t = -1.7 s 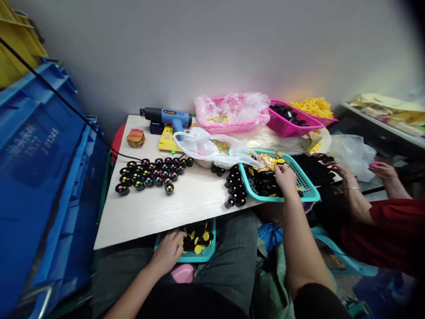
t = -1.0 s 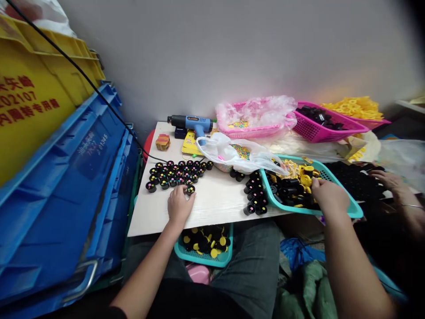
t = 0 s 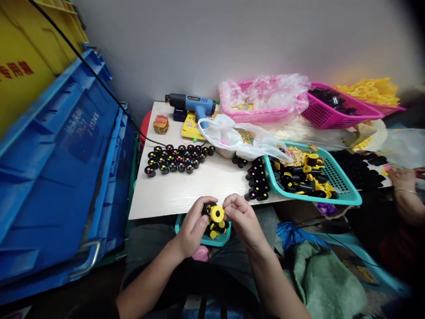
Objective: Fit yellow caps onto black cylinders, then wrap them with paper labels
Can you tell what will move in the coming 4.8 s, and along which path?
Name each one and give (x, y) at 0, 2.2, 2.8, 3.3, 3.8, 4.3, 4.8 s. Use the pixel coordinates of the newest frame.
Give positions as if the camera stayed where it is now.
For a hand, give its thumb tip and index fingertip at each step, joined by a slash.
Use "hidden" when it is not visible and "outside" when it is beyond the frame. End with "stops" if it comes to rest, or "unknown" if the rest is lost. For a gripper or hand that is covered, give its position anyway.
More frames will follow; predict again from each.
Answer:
black cylinder: (208, 210) (210, 219) (205, 229) hidden hidden hidden hidden
yellow cap: (217, 214) (212, 218) (207, 225) hidden hidden hidden hidden
black cylinder: (189, 168) (189, 168) (189, 168) (189, 168) (193, 165) (224, 207) (215, 211)
yellow cap: hidden hidden hidden (317, 194) (258, 206) (215, 211) (211, 215)
right hand: (225, 209)/(226, 207) (233, 211)/(212, 210) (285, 175)/(289, 177) (318, 185)/(312, 188) (267, 199)/(251, 198) (221, 209)/(222, 201) (215, 214)/(219, 205)

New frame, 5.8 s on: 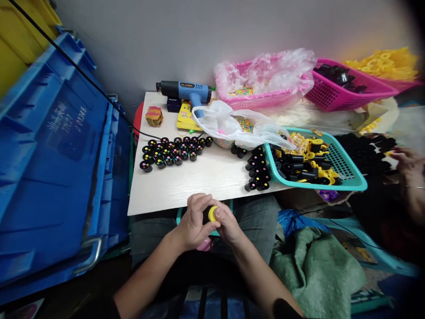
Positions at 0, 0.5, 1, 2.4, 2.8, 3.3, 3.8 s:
black cylinder: (193, 156) (193, 156) (193, 156) (205, 203) (204, 207) (209, 215) (210, 210)
yellow cap: hidden hidden hidden (215, 203) (211, 205) (213, 215) (215, 214)
left hand: (215, 223)/(211, 197) (209, 217)/(214, 215) (198, 176)/(200, 174) (208, 209)/(213, 193) (209, 214)/(215, 198) (214, 221)/(220, 202) (213, 221)/(213, 197)
right hand: (216, 209)/(199, 207) (305, 156)/(302, 158) unknown

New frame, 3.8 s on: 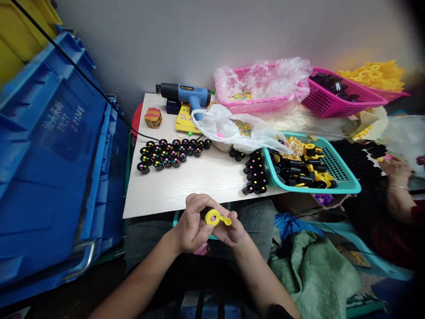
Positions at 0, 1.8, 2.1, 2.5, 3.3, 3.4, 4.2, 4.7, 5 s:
black cylinder: (207, 144) (207, 144) (209, 142) (211, 204) (206, 213) (206, 213) (210, 213) hidden hidden
yellow cap: hidden hidden hidden (239, 200) (212, 215) (211, 216) (217, 217) hidden hidden
left hand: (211, 225)/(211, 201) (211, 145)/(210, 134) (210, 146)/(211, 139) (211, 211)/(215, 194) (210, 221)/(213, 196) (211, 223)/(213, 197) (214, 222)/(215, 194) (199, 218)/(202, 218) (189, 228)/(190, 217)
right hand: (226, 210)/(199, 208) (302, 155)/(305, 163) (300, 164)/(309, 167) (250, 191)/(240, 188) (217, 207)/(204, 202) (216, 210)/(200, 206) (227, 207)/(203, 204) (296, 159)/(295, 163) (296, 159)/(298, 161)

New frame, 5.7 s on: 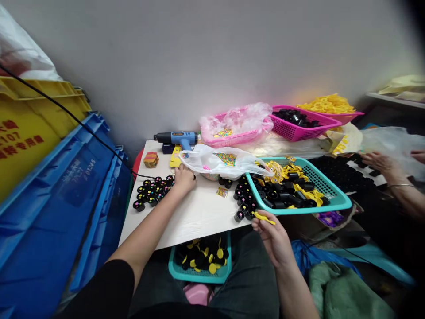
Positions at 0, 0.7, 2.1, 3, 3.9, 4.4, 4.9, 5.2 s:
black cylinder: (193, 177) (195, 240) (194, 242) hidden hidden hidden hidden hidden
yellow cap: (260, 216) (202, 237) (200, 244) hidden hidden hidden hidden hidden
black cylinder: (188, 186) (188, 186) (188, 186) (188, 186) (188, 186) (188, 184) (195, 213) (208, 231)
yellow cap: hidden hidden hidden hidden hidden hidden (293, 165) (262, 190)
left hand: (196, 180)/(194, 174) (198, 247)/(203, 230) (199, 251)/(197, 224) (190, 272)/(195, 270) (187, 192)/(189, 180) (189, 188)/(191, 183) (199, 214)/(205, 205) (210, 240)/(212, 223)
right hand: (262, 221)/(259, 213) (205, 231)/(207, 229) (202, 236)/(187, 237) (217, 186)/(217, 190) (257, 183)/(253, 178) (290, 167)/(292, 167) (295, 164)/(297, 168) (263, 186)/(264, 187)

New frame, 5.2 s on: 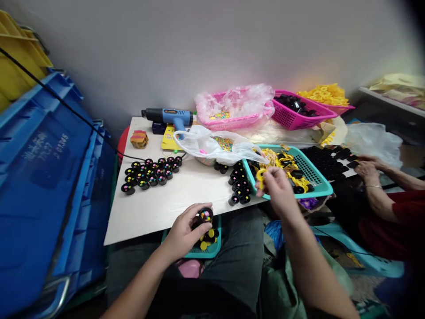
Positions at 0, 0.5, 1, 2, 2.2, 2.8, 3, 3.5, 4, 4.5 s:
black cylinder: (206, 215) (186, 225) (183, 228) (192, 238) (196, 238) (204, 230) (200, 228) (184, 238) hidden hidden
yellow cap: (261, 176) (190, 225) (190, 226) (197, 241) (197, 245) (208, 230) (205, 227) (186, 237) hidden hidden
left hand: (208, 224)/(210, 207) (189, 234)/(193, 212) (188, 236)/(185, 206) (199, 250)/(201, 228) (206, 251)/(209, 231) (202, 232)/(209, 224) (199, 234)/(208, 226) (190, 236)/(193, 236) (177, 209)/(178, 213) (184, 162)/(182, 157)
right hand: (263, 173)/(263, 174) (197, 228)/(191, 222) (193, 225)/(195, 220) (213, 220)/(184, 230) (218, 235)/(183, 230) (211, 219)/(195, 222) (219, 215)/(191, 223) (280, 167)/(282, 167) unknown

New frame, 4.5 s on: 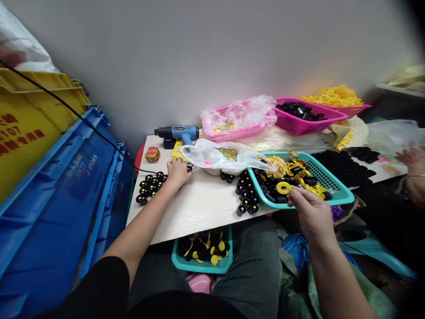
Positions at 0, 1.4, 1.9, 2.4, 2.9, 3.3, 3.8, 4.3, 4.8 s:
black cylinder: (189, 167) (197, 241) (201, 242) (204, 251) hidden hidden hidden hidden hidden
yellow cap: (284, 188) (200, 241) (206, 243) (206, 249) hidden hidden hidden hidden hidden
black cylinder: (182, 179) (182, 179) (182, 179) (182, 179) (182, 179) (182, 178) (202, 215) (200, 238) (199, 242)
yellow cap: hidden hidden hidden hidden hidden hidden (226, 222) (205, 235) (202, 245)
left hand: (191, 173)/(189, 169) (202, 247)/(202, 222) (208, 253)/(210, 229) (208, 251)/(217, 242) (214, 263)/(220, 259) (184, 181)/(186, 175) (202, 219)/(209, 204) (205, 244)/(209, 228) (205, 252)/(203, 224)
right hand: (288, 192)/(286, 186) (203, 234)/(191, 232) (218, 239)/(193, 235) (243, 226)/(230, 224) (286, 173)/(288, 174) (301, 161)/(301, 168) (231, 219)/(225, 213) (208, 230)/(212, 233) (205, 235)/(195, 235)

